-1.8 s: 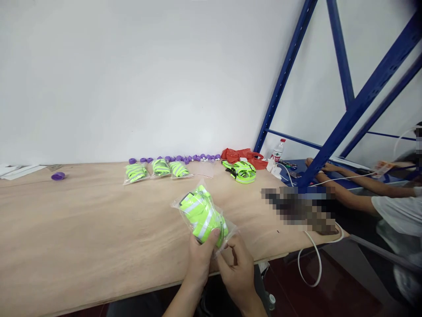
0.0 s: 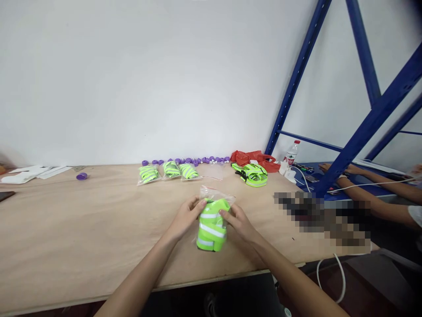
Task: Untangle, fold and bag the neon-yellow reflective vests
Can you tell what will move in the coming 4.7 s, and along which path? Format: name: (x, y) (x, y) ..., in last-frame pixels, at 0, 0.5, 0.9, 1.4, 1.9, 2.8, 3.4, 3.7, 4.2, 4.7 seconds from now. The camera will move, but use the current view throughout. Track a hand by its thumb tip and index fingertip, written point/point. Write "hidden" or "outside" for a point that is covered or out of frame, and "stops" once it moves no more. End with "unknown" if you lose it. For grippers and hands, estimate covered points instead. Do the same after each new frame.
folded neon-yellow vest in clear zip bag: (212, 224) (204, 221) (200, 217) (201, 220) (202, 219) (205, 220) (205, 226) (205, 228) (207, 230) (208, 231)
left hand: (207, 200)/(209, 198) (202, 196)/(204, 203) (199, 192)/(201, 195) (195, 192)/(198, 201) (196, 193)/(199, 201) (197, 193)/(195, 200) (203, 198)/(203, 203) (204, 200)/(204, 204) (206, 202)/(205, 206) (207, 204)/(206, 203)
right hand: (220, 208)/(216, 204) (216, 193)/(214, 195) (210, 191)/(212, 194) (211, 192)/(213, 198) (212, 193)/(213, 198) (211, 195)/(213, 200) (208, 199)/(210, 204) (207, 200)/(209, 205) stops

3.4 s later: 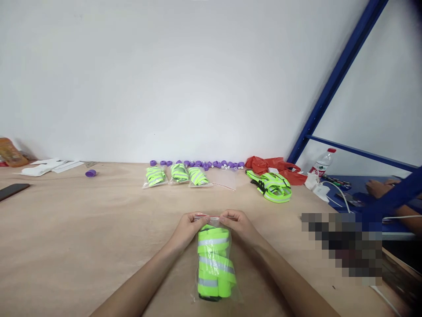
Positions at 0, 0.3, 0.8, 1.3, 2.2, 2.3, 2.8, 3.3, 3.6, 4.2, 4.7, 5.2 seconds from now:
folded neon-yellow vest in clear zip bag: (215, 262) (215, 263) (217, 267) (218, 268) (208, 227) (209, 229) (229, 178) (225, 185) (223, 182) (220, 177) stops
neon-yellow strap vest with black buckles: (272, 186) (272, 186) (272, 186) (272, 186) (272, 186) (272, 186) (272, 186) (272, 186) (272, 186) (272, 185) (280, 139) (226, 176)
empty clear zip bag: (224, 180) (224, 180) (224, 180) (224, 180) (222, 180) (222, 181) (243, 206) (247, 195) (243, 187) (243, 186) hidden hidden
left hand: (213, 217)/(213, 221) (214, 220)/(214, 223) (216, 223)/(214, 226) (218, 225)/(216, 222) (209, 219)/(207, 209) (210, 224)/(208, 210) (227, 186)/(228, 174) (215, 194)/(225, 184) (218, 194)/(224, 182) (244, 208)/(242, 196) (266, 158)/(256, 147) (197, 146)/(190, 148)
right hand: (219, 218)/(220, 224) (217, 220)/(220, 225) (215, 224)/(218, 228) (216, 223)/(219, 226) (228, 197)/(226, 189) (229, 201)/(227, 192) (254, 233)/(248, 224) (250, 218)/(246, 210) (251, 201)/(247, 198) (281, 187)/(279, 186) (309, 110)/(310, 111) (314, 151)/(303, 148)

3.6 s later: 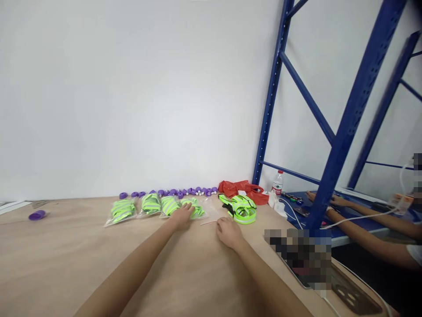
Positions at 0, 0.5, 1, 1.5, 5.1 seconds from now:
neon-yellow strap vest with black buckles: (239, 208) (238, 206) (223, 166) (177, 200) (181, 228)
left hand: (190, 222)/(196, 209) (213, 233)/(213, 221) (215, 182)/(213, 174) (152, 176)/(149, 178) unknown
right hand: (220, 225)/(217, 222) (245, 208)/(243, 207) (235, 148)/(238, 147) (234, 175)/(232, 173) (229, 306)/(224, 284)

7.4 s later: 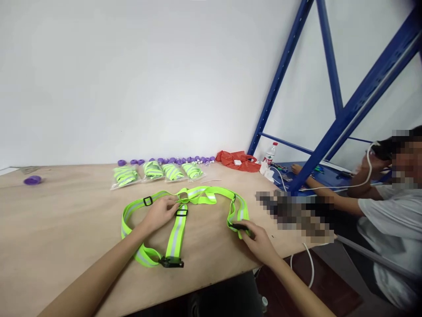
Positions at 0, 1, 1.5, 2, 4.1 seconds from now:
neon-yellow strap vest with black buckles: (188, 201) (195, 197) (193, 169) (232, 167) (190, 192)
left hand: (181, 203)/(181, 212) (205, 187)/(203, 185) unknown
right hand: (240, 231)/(233, 228) (248, 234)/(237, 230) (252, 237)/(240, 218) (234, 208)/(245, 174) (284, 131)/(276, 150)

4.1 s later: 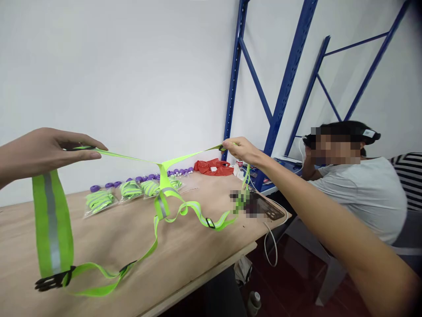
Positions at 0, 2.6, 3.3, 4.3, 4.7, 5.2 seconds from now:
neon-yellow strap vest with black buckles: (160, 198) (169, 217) (171, 220) (154, 225) (150, 227) (157, 236)
right hand: (221, 141)/(223, 154) (172, 209)/(170, 209) (182, 229)/(180, 214) (193, 228)/(202, 232) (184, 212)/(184, 216) (154, 232)/(150, 238)

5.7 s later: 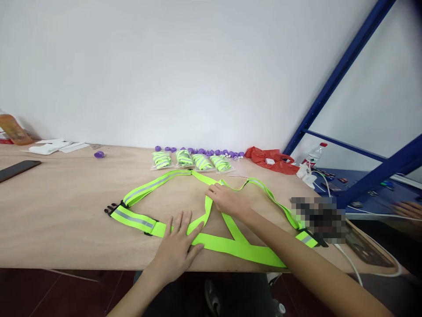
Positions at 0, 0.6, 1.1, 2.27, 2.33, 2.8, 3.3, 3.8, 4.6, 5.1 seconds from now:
neon-yellow strap vest with black buckles: (212, 210) (213, 204) (212, 205) (209, 206) (211, 206) (210, 200) (212, 199) (212, 200) (213, 199) (216, 200)
left hand: (201, 244)/(205, 222) (204, 250)/(210, 224) (268, 286)/(277, 259) (281, 287)/(281, 250) (288, 287)/(285, 248) (231, 298)/(241, 290) (125, 208)/(118, 205) (128, 209)/(116, 214) (114, 199)/(123, 196) (135, 199)/(138, 191)
right hand: (216, 196)/(208, 198) (280, 204)/(273, 199) (307, 247)/(301, 246) (325, 226)/(336, 230) (313, 219)/(320, 220) (232, 241)/(233, 234) unknown

